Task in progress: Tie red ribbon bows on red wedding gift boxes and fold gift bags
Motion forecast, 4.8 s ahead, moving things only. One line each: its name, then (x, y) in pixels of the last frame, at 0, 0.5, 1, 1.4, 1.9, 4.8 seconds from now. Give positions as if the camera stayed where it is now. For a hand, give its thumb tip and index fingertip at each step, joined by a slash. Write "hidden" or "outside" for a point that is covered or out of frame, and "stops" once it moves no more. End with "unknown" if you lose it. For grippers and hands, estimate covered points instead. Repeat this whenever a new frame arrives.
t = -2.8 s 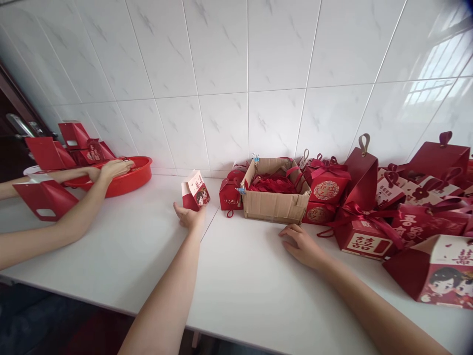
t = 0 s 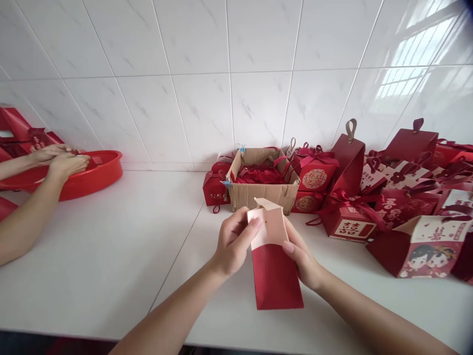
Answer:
cartoon couple gift box: (273, 258) (276, 262) (278, 259) (272, 260) (269, 266) (261, 244)
left hand: (260, 219)/(255, 232) (260, 223)/(260, 236) (256, 209)/(258, 209) (255, 212)/(257, 211) (254, 218)/(254, 217) (265, 223)/(263, 229)
right hand: (281, 240)/(265, 206) (290, 240)/(260, 217) (293, 217)/(265, 223) (280, 218)/(277, 207) (278, 227)/(281, 224) (261, 173)/(262, 170)

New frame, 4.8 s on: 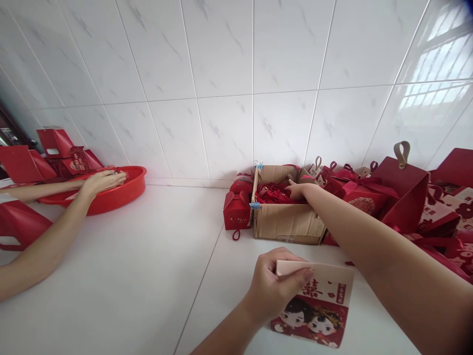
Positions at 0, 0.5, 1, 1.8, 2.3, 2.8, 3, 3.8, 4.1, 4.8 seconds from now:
cartoon couple gift box: (313, 304) (314, 304) (312, 305) (309, 265) (360, 263) (338, 258) (333, 257) (425, 284) stops
red flower-tipped handle strap: hidden hidden hidden (389, 190) outside (436, 180) (443, 181) (442, 259) (439, 262) (391, 219)
left hand: (315, 272)/(309, 278) (315, 272)/(311, 275) (314, 272)/(310, 274) (332, 223)/(330, 224) (362, 208)/(328, 199) unknown
right hand: (286, 193)/(287, 189) (284, 199)/(285, 198) (282, 188)/(283, 184) (438, 192)/(467, 174) outside outside outside outside (454, 251)/(466, 264) (409, 214)/(422, 221)

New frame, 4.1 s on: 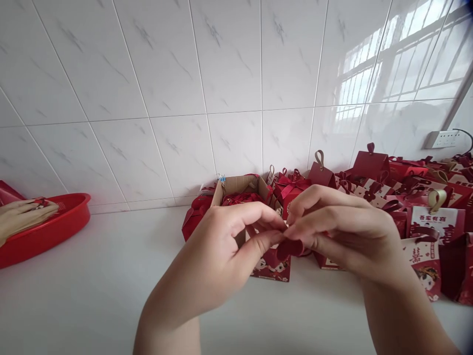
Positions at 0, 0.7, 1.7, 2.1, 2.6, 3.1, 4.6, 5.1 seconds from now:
cartoon couple gift box: (272, 264) (272, 264) (274, 250) (280, 237) (309, 236) (324, 221) (313, 197) (320, 196)
red flower-tipped handle strap: (288, 247) (276, 219) (326, 182) (324, 167) (308, 171) (339, 164) (307, 208) (300, 199)
left hand: (280, 230)/(289, 240) (271, 208)/(282, 213) (276, 225)/(283, 224) (270, 212)/(280, 216) (284, 211)/(288, 217) (312, 199)/(305, 203) (285, 203)/(302, 196) (283, 201)/(295, 196)
right hand: (297, 237)/(289, 245) (290, 213)/(289, 218) (342, 178)/(351, 173) (350, 163)/(360, 162) (314, 172)/(321, 175) (346, 165)/(358, 168) (319, 204)/(310, 201) (301, 194)/(329, 165)

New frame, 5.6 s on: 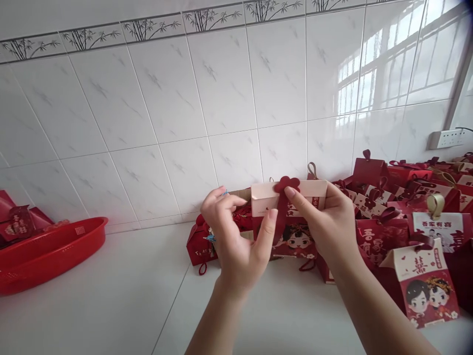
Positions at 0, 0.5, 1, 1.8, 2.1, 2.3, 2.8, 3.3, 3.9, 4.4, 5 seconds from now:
cartoon couple gift box: (290, 219) (297, 214) (268, 244) (284, 228) (285, 227) (285, 226) (284, 226) (280, 221) stops
red flower-tipped handle strap: (283, 202) (279, 198) (221, 211) (238, 251) (238, 249) (239, 251) (246, 259) (252, 266) (239, 252) stops
left hand: (272, 214)/(254, 203) (263, 214)/(262, 217) (211, 206)/(180, 188) (253, 239)/(258, 241) (255, 235)/(258, 238) (254, 236)/(259, 236) (259, 246)/(261, 245) (261, 260)/(267, 251) (257, 258)/(269, 244) (257, 256)/(260, 248) (263, 258)/(267, 230)
right hand: (287, 193)/(298, 199) (297, 187)/(309, 189) (268, 240)/(278, 239) (277, 250)/(286, 252) (279, 252)/(288, 252) (278, 253)/(288, 253) (279, 251)/(290, 251) (282, 243)/(290, 253) (273, 244)/(280, 257) (270, 246)/(275, 258) (274, 245)/(280, 263)

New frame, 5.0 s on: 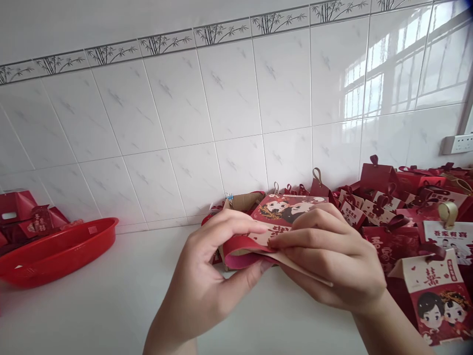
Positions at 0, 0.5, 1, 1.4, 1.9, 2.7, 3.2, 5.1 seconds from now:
cartoon couple gift box: (285, 223) (287, 224) (280, 227) (262, 218) (261, 219) (264, 245) (271, 299) hidden
red flower-tipped handle strap: (242, 252) (244, 254) (245, 251) (255, 246) (255, 239) (251, 220) (266, 242) hidden
left hand: (267, 260)/(272, 234) (281, 267)/(284, 250) (267, 247)/(280, 248) (254, 237)/(275, 236) (256, 233)/(271, 228) (262, 229)/(264, 232) (263, 234)/(252, 254) (270, 240)/(266, 220)
right hand: (279, 248)/(284, 265) (285, 255)/(297, 276) (285, 249)/(293, 260) (282, 242)/(264, 230) (281, 234)/(274, 239) (268, 231)/(268, 229) (272, 265)/(279, 260) unknown

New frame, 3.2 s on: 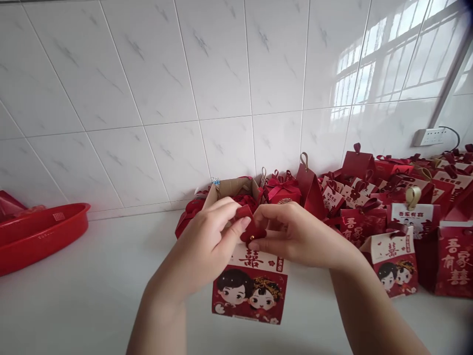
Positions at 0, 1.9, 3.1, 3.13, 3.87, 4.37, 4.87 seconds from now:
cartoon couple gift box: (250, 281) hidden hidden hidden hidden outside (443, 281)
left hand: (246, 217)/(233, 238) (252, 223)/(249, 203) (255, 221)/(252, 204) (255, 221)/(252, 204) (253, 220)/(244, 200) (250, 222)/(241, 199) (248, 222)/(240, 197)

